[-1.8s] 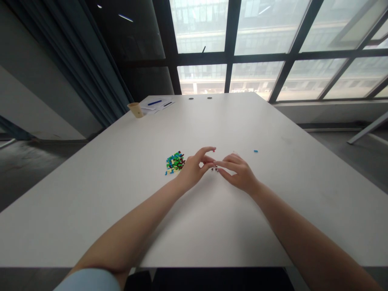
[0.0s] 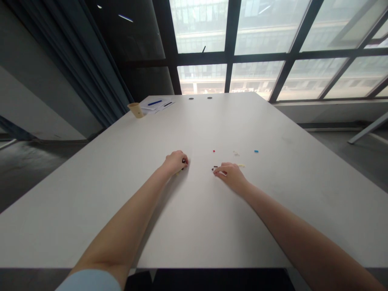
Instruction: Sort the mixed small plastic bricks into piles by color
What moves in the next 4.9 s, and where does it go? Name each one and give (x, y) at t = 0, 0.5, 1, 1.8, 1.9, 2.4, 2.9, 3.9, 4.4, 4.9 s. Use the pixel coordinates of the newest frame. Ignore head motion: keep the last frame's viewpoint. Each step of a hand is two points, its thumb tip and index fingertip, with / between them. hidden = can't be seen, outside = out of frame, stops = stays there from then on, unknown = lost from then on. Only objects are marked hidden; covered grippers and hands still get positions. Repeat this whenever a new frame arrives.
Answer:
small brown brick: hidden (197, 157) (215, 162) (217, 168) (217, 168) (217, 168) (217, 168) hidden hidden hidden
left hand: (186, 165)/(187, 165) (198, 158)/(198, 159) (217, 164)/(214, 164) (209, 175)/(209, 172) (211, 174)/(212, 171) (194, 161)/(195, 162) (184, 162)/(187, 159) (213, 170)/(211, 168) (212, 168)/(210, 167) (210, 175)/(210, 174)
right hand: (216, 174)/(214, 175) (215, 173)/(213, 174) (216, 171)/(215, 173) (224, 162)/(222, 164) stops

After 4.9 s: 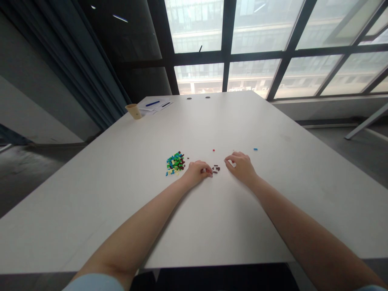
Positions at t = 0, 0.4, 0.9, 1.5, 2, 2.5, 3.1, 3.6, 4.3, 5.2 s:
small brown brick: (188, 158) (194, 159) (202, 161) (217, 163) (214, 164) hidden hidden hidden hidden hidden
left hand: (212, 175)/(212, 174) (201, 161)/(206, 160) (192, 159)/(193, 162) (218, 165)/(216, 164) (214, 164)/(213, 164) (211, 170)/(213, 170) (177, 163)/(180, 162) (183, 166)/(186, 164) (209, 160)/(209, 161) (216, 160)/(215, 159)
right hand: (227, 161)/(225, 163) (227, 162)/(225, 164) (227, 162)/(225, 164) (227, 161)/(225, 162) (227, 161)/(225, 163) (226, 163)/(224, 165) (226, 163)/(224, 165) (227, 162)/(225, 165) (226, 162)/(224, 165) (232, 156)/(227, 151)

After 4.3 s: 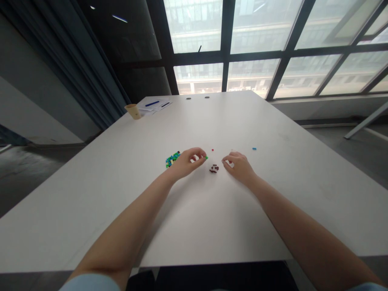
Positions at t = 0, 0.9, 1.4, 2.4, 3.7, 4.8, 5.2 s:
small green brick: (207, 158) (213, 159) (214, 158) (228, 186) (227, 156) hidden hidden
small brown brick: hidden hidden (187, 165) (187, 165) (187, 165) (199, 167) (203, 168)
left hand: (207, 159)/(206, 160) (214, 159)/(213, 159) (216, 159)/(214, 161) (213, 165)/(213, 166) (217, 162)/(216, 163) (186, 167)/(188, 166) (203, 167)/(200, 168)
right hand: (224, 162)/(222, 164) (230, 156)/(225, 150) (229, 159)/(227, 151) (232, 190)/(229, 186) (230, 158)/(228, 157) (246, 154)/(247, 159) (238, 157)/(238, 163)

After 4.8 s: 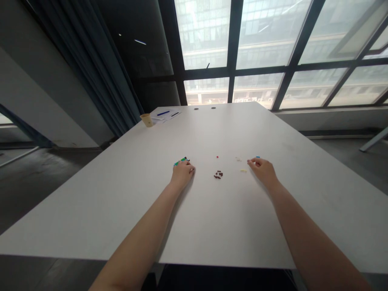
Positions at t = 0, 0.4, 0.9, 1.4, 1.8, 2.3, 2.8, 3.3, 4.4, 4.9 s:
small brown brick: (205, 170) (208, 171) (218, 182) (216, 180) (219, 176) hidden hidden hidden hidden hidden
small brown brick: hidden hidden hidden hidden hidden hidden (214, 178) (214, 179) (223, 177) hidden
left hand: (193, 170)/(195, 170) (208, 170)/(206, 171) (214, 181)/(217, 181) (216, 180)/(222, 181) (188, 163)/(188, 160) (191, 173)/(194, 174) (215, 179)/(216, 176) (217, 182)/(218, 178) (184, 166)/(187, 161) (187, 172)/(189, 173)
right hand: (248, 160)/(249, 166) (240, 162)/(241, 168) (232, 166)/(233, 171) (217, 182)/(213, 181) (220, 177)/(218, 175) (232, 166)/(230, 166) (227, 169)/(223, 169) (226, 169)/(222, 170) (226, 178)/(222, 176) (230, 171)/(226, 169)

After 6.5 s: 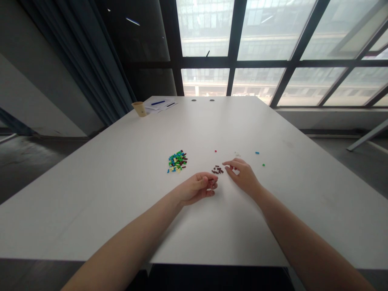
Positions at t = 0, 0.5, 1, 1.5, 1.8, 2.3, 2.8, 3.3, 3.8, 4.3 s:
small brown brick: hidden hidden hidden hidden hidden (200, 165) (218, 179) (215, 177) (215, 176) (222, 172)
left hand: (208, 178)/(214, 183) (217, 179)/(219, 181) (197, 160)/(196, 162) (176, 160)/(180, 160) (184, 167)/(185, 167) (201, 168)/(202, 165) (218, 183)/(215, 179) (216, 178)/(215, 174) (217, 179)/(215, 175) (214, 176)/(211, 168)
right hand: (227, 167)/(222, 166) (218, 179)/(213, 180) (224, 175)/(221, 175) (232, 166)/(227, 166) (230, 167)/(226, 167) (230, 167)/(225, 167) (229, 167)/(224, 167) (227, 167)/(223, 166) (219, 176)/(216, 177) (224, 172)/(222, 174)

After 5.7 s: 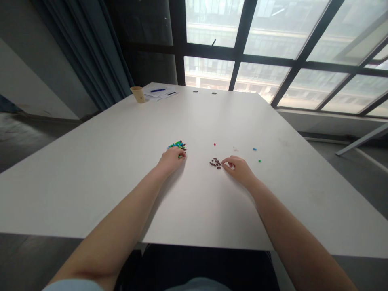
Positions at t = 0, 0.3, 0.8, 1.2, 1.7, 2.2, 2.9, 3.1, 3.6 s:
small pale yellow brick: hidden (210, 164) (215, 167) (215, 169) (214, 168) (213, 169) (215, 168) (214, 168) (245, 160)
left hand: (185, 157)/(186, 158) (211, 165)/(209, 162) (216, 171)/(214, 168) (218, 174)/(214, 170) (216, 171)/(213, 170) (217, 170)/(213, 164) (217, 170)/(212, 166) (217, 172)/(213, 167) (213, 167)/(209, 160)
right hand: (224, 165)/(221, 166) (223, 165)/(220, 165) (222, 164)/(219, 165) (223, 163)/(220, 164) (218, 170)/(213, 168) (216, 170)/(214, 171) (218, 169)/(214, 167) (214, 170)/(211, 170) (248, 161)/(245, 161)

